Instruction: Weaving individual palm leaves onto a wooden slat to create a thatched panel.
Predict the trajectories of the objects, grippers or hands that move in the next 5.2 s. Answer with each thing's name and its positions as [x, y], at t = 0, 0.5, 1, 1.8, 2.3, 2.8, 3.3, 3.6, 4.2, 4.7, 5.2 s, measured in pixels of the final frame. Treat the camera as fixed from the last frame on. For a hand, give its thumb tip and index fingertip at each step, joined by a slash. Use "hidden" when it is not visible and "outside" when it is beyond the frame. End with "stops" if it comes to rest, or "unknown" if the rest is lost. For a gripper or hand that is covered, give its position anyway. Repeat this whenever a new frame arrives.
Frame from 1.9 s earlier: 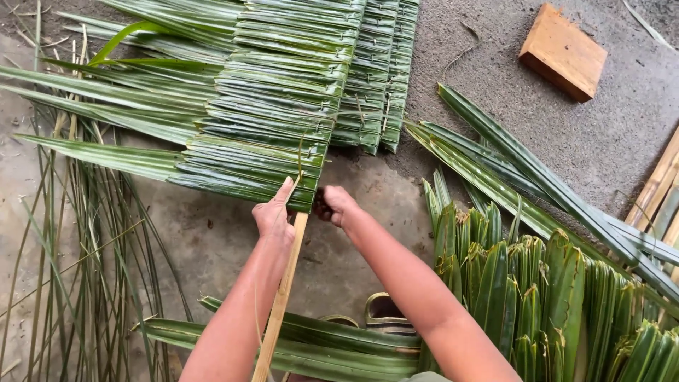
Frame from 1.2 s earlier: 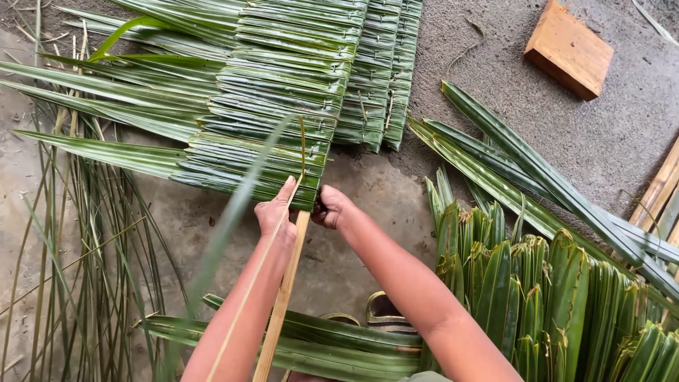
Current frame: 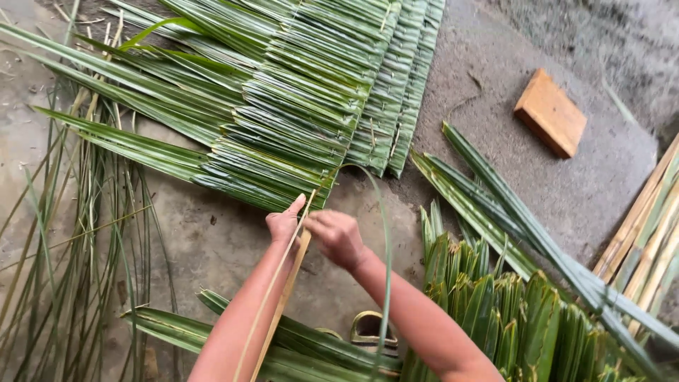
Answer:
thatched palm panel on wooden slat: [297, 111] [301, 99] [303, 89] [302, 96] [305, 101] [299, 116] [299, 125] [302, 117] [302, 114] [300, 119] [302, 122]
long thin binding strip: [386, 233] [309, 303] [337, 250] [361, 206] [350, 197] [341, 201] [334, 251] [309, 254] [327, 227] [312, 250] [315, 243]
left hand: [309, 195]/[301, 208] [304, 191]/[281, 217] [300, 188]/[292, 206] [299, 184]/[293, 195] [297, 187]/[289, 199] [311, 191]/[301, 203] [309, 191]/[289, 212] [315, 193]/[307, 210] [318, 195]/[312, 213] [314, 199]/[303, 205] [321, 195]/[324, 212]
right hand: [308, 224]/[302, 223] [326, 345]/[315, 335] unknown

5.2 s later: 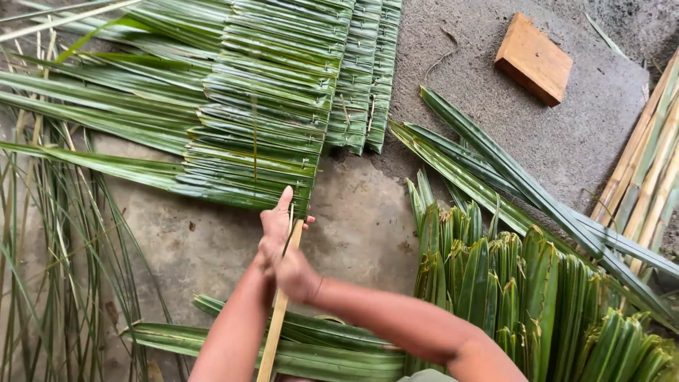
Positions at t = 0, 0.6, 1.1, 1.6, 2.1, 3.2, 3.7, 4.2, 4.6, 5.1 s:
thatched palm panel on wooden slat: [265, 111] [262, 112] [256, 124] stops
long thin binding strip: [286, 242] [303, 231] outside stops
pair of green palm leaves: hidden hidden hidden hidden hidden outside [398, 281] [405, 291] [386, 291] [393, 287]
left hand: [292, 189]/[299, 205] [286, 185]/[296, 211] [236, 314]/[241, 314] [326, 351]/[327, 339] [348, 352]/[346, 347] [368, 353]/[369, 341] [387, 277]/[384, 264] [378, 270]/[358, 289] [386, 262]/[379, 255] [390, 276]/[384, 270]
right hand: [267, 230]/[270, 256] [258, 260]/[254, 245] [462, 364]/[459, 356] outside outside outside [394, 279]/[398, 276] [405, 262]/[407, 259] [376, 278]/[378, 269] [401, 275]/[405, 270]

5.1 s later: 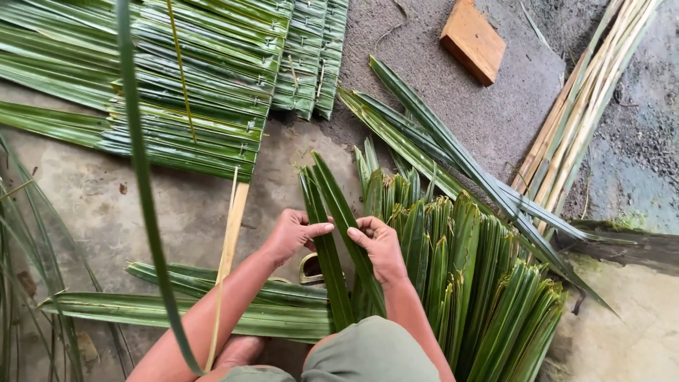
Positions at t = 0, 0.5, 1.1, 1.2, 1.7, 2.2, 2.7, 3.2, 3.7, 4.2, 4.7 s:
pair of green palm leaves: [339, 239] [349, 245] [357, 242] [340, 257] [337, 251] [336, 251] [337, 249] [335, 250] [332, 257] [273, 234] [267, 213]
left hand: [336, 228]/[331, 224] [322, 230]/[316, 233] [334, 236]/[319, 249] [327, 222]/[322, 229] [343, 231]/[335, 233] [342, 229]/[335, 229] [342, 230]/[332, 229] [341, 227]/[331, 226] [318, 226]/[310, 228] [201, 213]/[184, 229] [170, 190]/[159, 200]
right hand: [346, 228]/[351, 224] [379, 230]/[384, 224] [357, 221]/[358, 213] [351, 231]/[354, 221] [344, 234]/[347, 229] [341, 237]/[345, 231] [341, 234]/[344, 230] [339, 236]/[342, 232] [345, 278]/[341, 278] [273, 238]/[275, 234] [249, 210]/[249, 205]

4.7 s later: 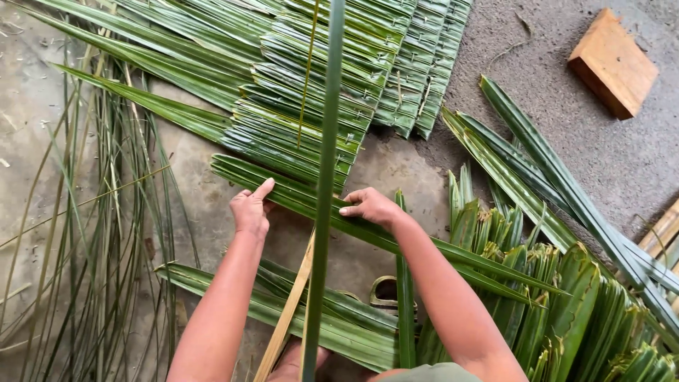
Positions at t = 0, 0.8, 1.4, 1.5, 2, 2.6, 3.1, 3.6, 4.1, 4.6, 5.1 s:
pair of green palm leaves: [350, 221] [356, 221] [354, 220] [354, 220] [355, 220] [351, 212] [349, 211] [348, 209] [335, 204] [298, 191] [262, 181]
left hand: [267, 184]/[256, 191] [309, 187]/[298, 193] [325, 193]/[318, 201] [324, 193]/[316, 202] [320, 194]/[311, 199] [316, 197]/[310, 202] [321, 197]/[310, 205] [319, 199]/[309, 208] [324, 192]/[316, 203] [298, 189]/[313, 196] [303, 190]/[299, 202]
right hand: [337, 216]/[337, 211] [338, 206]/[336, 200] [336, 208]/[336, 203] [336, 208]/[336, 203] [335, 205]/[336, 199] [339, 219]/[342, 202] [338, 220]/[346, 204] [336, 217]/[344, 204] [320, 196]/[324, 199] [316, 197]/[321, 197] [315, 195]/[319, 194]

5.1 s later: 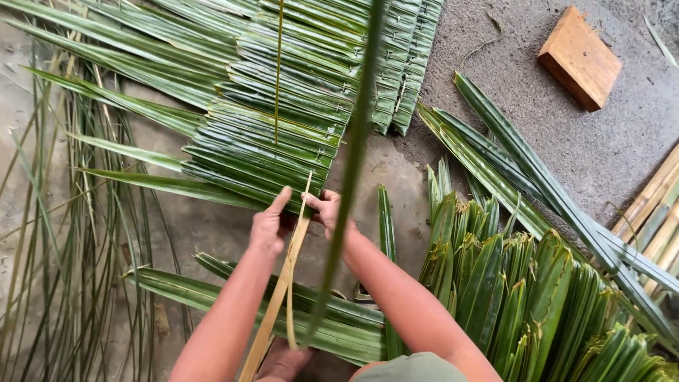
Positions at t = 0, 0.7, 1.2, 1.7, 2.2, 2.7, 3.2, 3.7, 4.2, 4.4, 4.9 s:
left hand: [286, 190]/[283, 202] [307, 186]/[298, 191] [306, 189]/[297, 194] [305, 191]/[297, 198] [300, 191]/[293, 204] [299, 190]/[294, 203] [299, 190]/[290, 201] [300, 186]/[293, 198] [304, 182]/[295, 193] [304, 183]/[295, 193] [297, 187]/[287, 199]
right hand: [299, 194]/[303, 193] [311, 188]/[331, 184] [314, 188]/[321, 188] [321, 194]/[325, 193] [310, 217]/[307, 223] [311, 212]/[306, 219] [312, 210]/[307, 213] [311, 208]/[309, 207] [310, 204]/[308, 188] [312, 205]/[310, 189] [311, 206]/[310, 200]

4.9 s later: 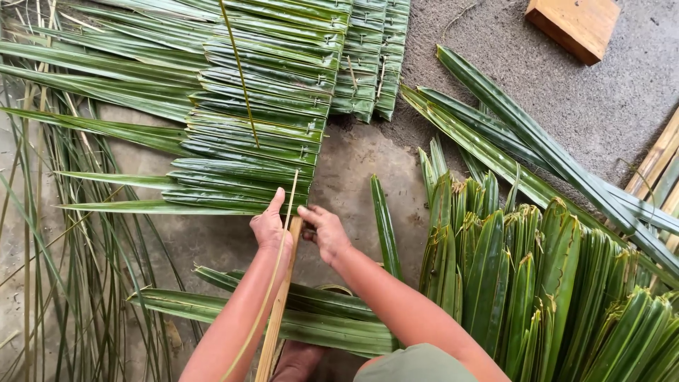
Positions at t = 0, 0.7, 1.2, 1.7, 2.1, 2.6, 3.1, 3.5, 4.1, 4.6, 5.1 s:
pair of green palm leaves: [221, 191] [223, 188] [226, 188] [219, 192] [221, 191] [223, 189] [223, 188] [227, 184] [223, 186] [225, 182] [232, 178]
left hand: [282, 192]/[275, 206] [287, 189]/[277, 205] [284, 192]/[277, 206] [287, 188]/[278, 202] [284, 189]/[275, 207] [286, 187]/[279, 203] [288, 184]/[279, 201] [290, 181]/[277, 199] [289, 189]/[279, 207] [294, 188]/[282, 199] [297, 187]/[290, 193]
right hand: [298, 210]/[298, 203] [302, 206]/[301, 210] [321, 186]/[314, 187] [307, 187]/[295, 187] [303, 196]/[302, 193] [303, 194]/[303, 193] [304, 189]/[301, 191] [308, 184]/[305, 186] [298, 212]/[300, 206] [307, 199]/[311, 194] [293, 181]/[301, 178]

